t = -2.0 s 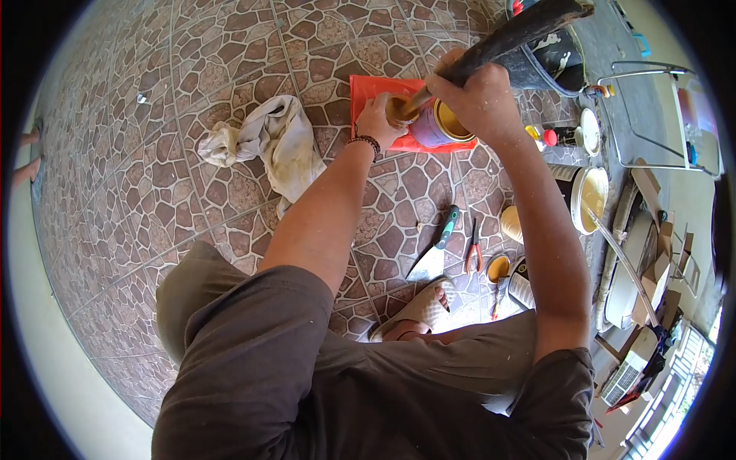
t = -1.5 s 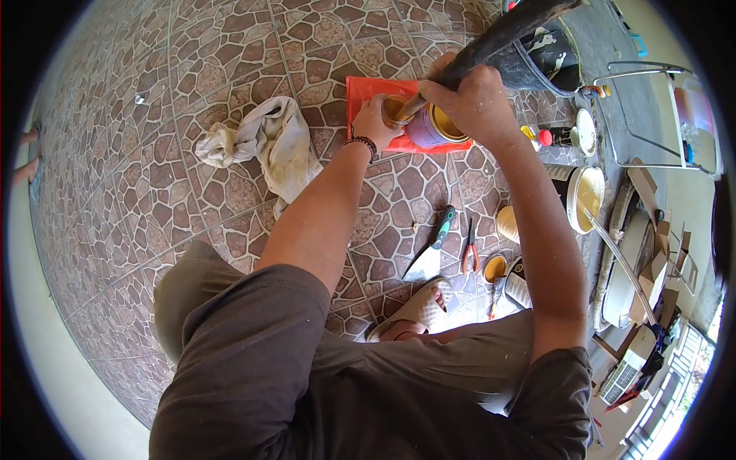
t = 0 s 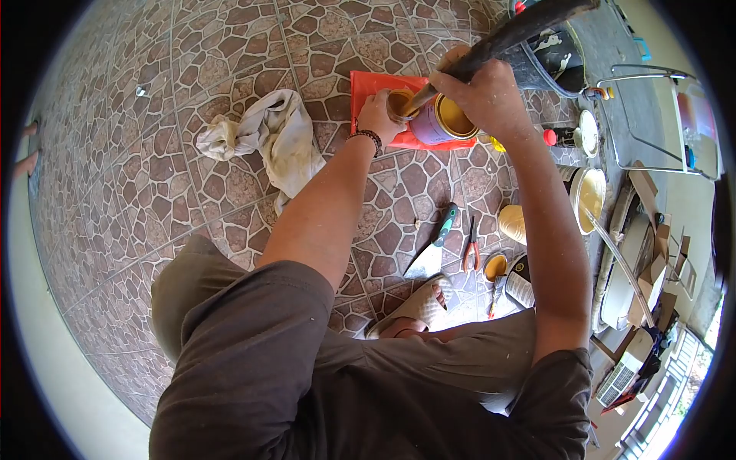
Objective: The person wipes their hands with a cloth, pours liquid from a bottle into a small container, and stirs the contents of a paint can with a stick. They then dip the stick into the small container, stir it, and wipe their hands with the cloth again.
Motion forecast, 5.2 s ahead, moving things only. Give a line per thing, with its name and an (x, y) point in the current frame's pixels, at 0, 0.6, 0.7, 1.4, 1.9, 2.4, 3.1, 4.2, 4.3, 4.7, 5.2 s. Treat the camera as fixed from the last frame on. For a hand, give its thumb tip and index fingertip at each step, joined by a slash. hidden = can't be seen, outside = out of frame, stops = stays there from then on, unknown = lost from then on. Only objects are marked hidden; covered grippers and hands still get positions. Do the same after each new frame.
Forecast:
long wooden stick: (485, 49) (490, 55) (488, 56) (489, 56) (494, 58) (489, 54) (488, 52) (489, 53) (488, 51) (483, 50) (516, 66)
right hand: (440, 78)/(445, 69) (442, 77)/(449, 69) (441, 79)/(447, 73) (441, 78)/(447, 72) (444, 77)/(450, 70) (441, 80)/(447, 72) (440, 82)/(443, 73) (439, 76)/(444, 68) (441, 76)/(446, 70) (438, 78)/(446, 72) (461, 79)/(468, 71)

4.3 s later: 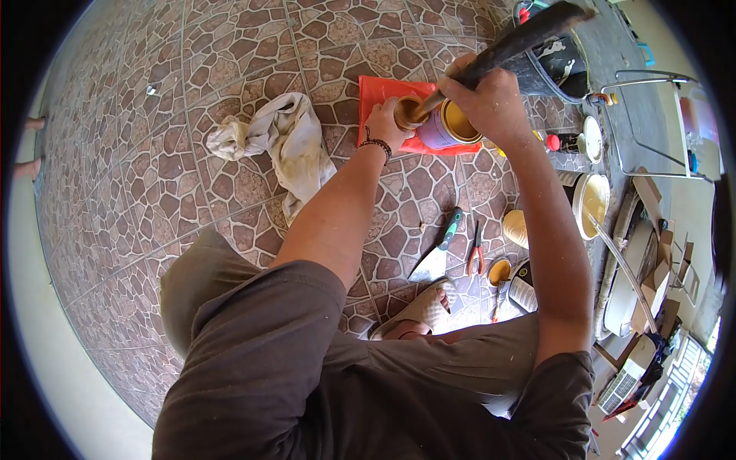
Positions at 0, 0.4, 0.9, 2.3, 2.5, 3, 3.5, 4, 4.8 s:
long wooden stick: (492, 58) (487, 56) (518, 72) (564, 99) (555, 97) stops
right hand: (447, 81)/(452, 75) (444, 83)/(451, 77) (466, 84)/(473, 76) (509, 99)/(514, 93) (502, 96)/(508, 93) (503, 87)/(512, 95) stops

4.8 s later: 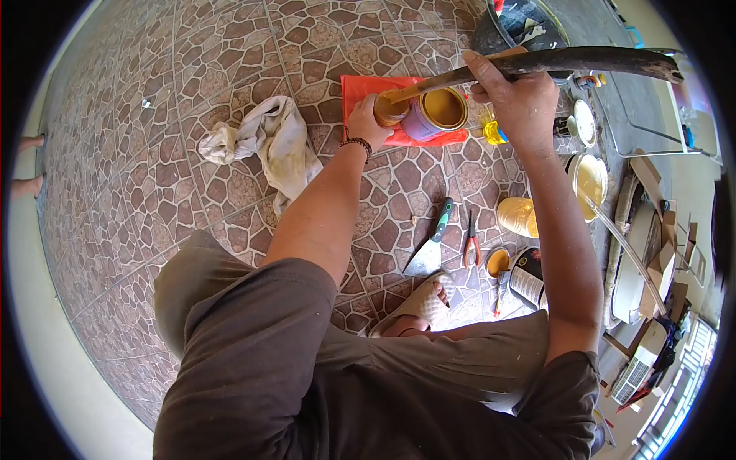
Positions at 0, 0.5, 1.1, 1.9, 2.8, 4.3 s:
long wooden stick: (521, 62) (523, 72) (534, 102) (587, 96) (531, 86) (532, 85)
small clear jar of yellow paint: (389, 110) (389, 110) (390, 110) (391, 109) (391, 108) (408, 98)
right hand: (471, 62)/(485, 70) (480, 67)/(489, 76) (511, 86)/(512, 94) (559, 80)/(562, 88) (484, 88)/(485, 95) (490, 90)/(494, 98)

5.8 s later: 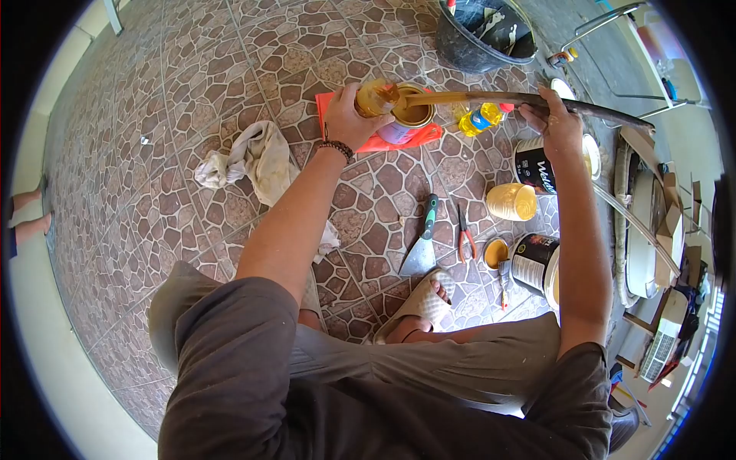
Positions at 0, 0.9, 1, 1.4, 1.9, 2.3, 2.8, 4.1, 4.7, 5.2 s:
long wooden stick: (527, 99) (553, 99) (552, 94) (549, 73) (546, 60) (542, 55) stops
left hand: (389, 118)/(364, 90) (391, 114)/(373, 80) stops
right hand: (544, 89)/(535, 92) (578, 94)/(569, 93) (582, 89)/(571, 89) (577, 66)/(566, 67) (570, 49)/(556, 47) (567, 42)/(553, 41) (562, 39)/(549, 38) (523, 41)/(520, 51) (521, 42)/(515, 50) (517, 41)/(513, 47)

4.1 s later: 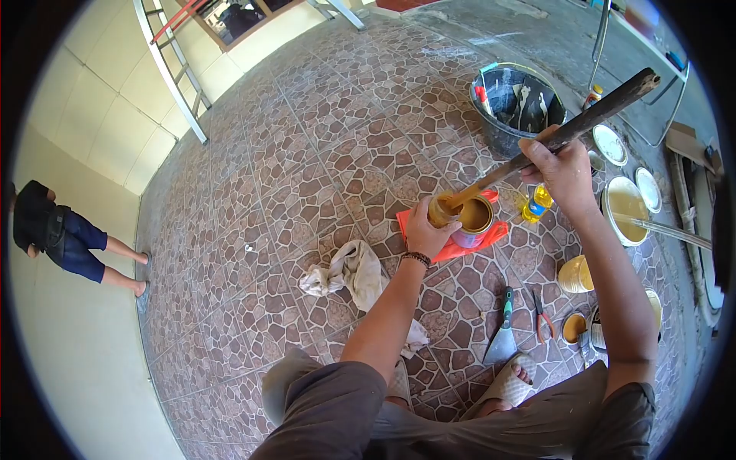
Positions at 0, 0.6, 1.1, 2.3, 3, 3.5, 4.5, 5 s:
long wooden stick: (547, 141) (546, 145) (547, 141) (513, 168) (505, 156) (510, 165) (538, 175) (558, 181)
right hand: (526, 142)/(530, 149) (527, 142)/(527, 148) (522, 143)/(525, 147) (485, 188)/(493, 185) (485, 180)/(495, 183) (486, 187)/(494, 188) (521, 173)/(523, 182) (563, 167)/(561, 176)

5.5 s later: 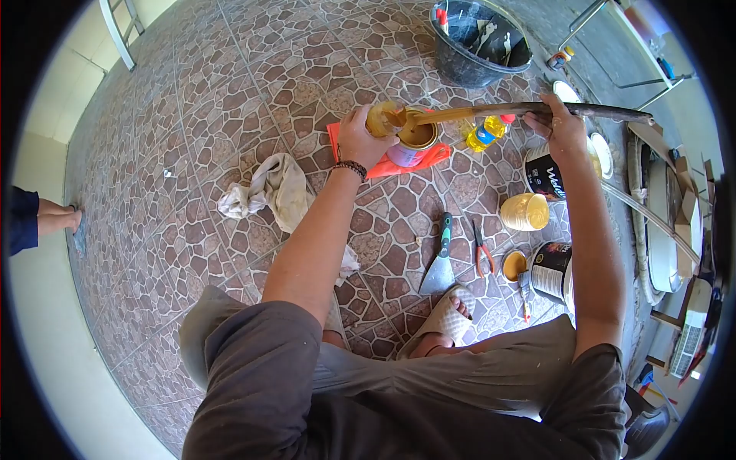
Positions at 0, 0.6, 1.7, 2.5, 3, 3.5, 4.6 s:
long wooden stick: (531, 107) (525, 85) (507, 62) (505, 54) (495, 48) (501, 46) (510, 42)
small clear jar of yellow paint: (385, 120) (386, 120) (381, 121) (379, 122) (369, 118) (374, 112) (374, 102)
left hand: (395, 139)/(375, 108) (393, 139)/(375, 104) (391, 139)/(370, 107) (392, 139)/(368, 110) (384, 136)/(365, 109) (391, 133)/(372, 100) (392, 123)/(374, 87)
right hand: (545, 96)/(539, 102) (541, 70)/(536, 75) (504, 46)/(498, 53) (483, 46)/(483, 53) (482, 37)/(479, 41) (496, 33)/(490, 36) (510, 31)/(508, 30)

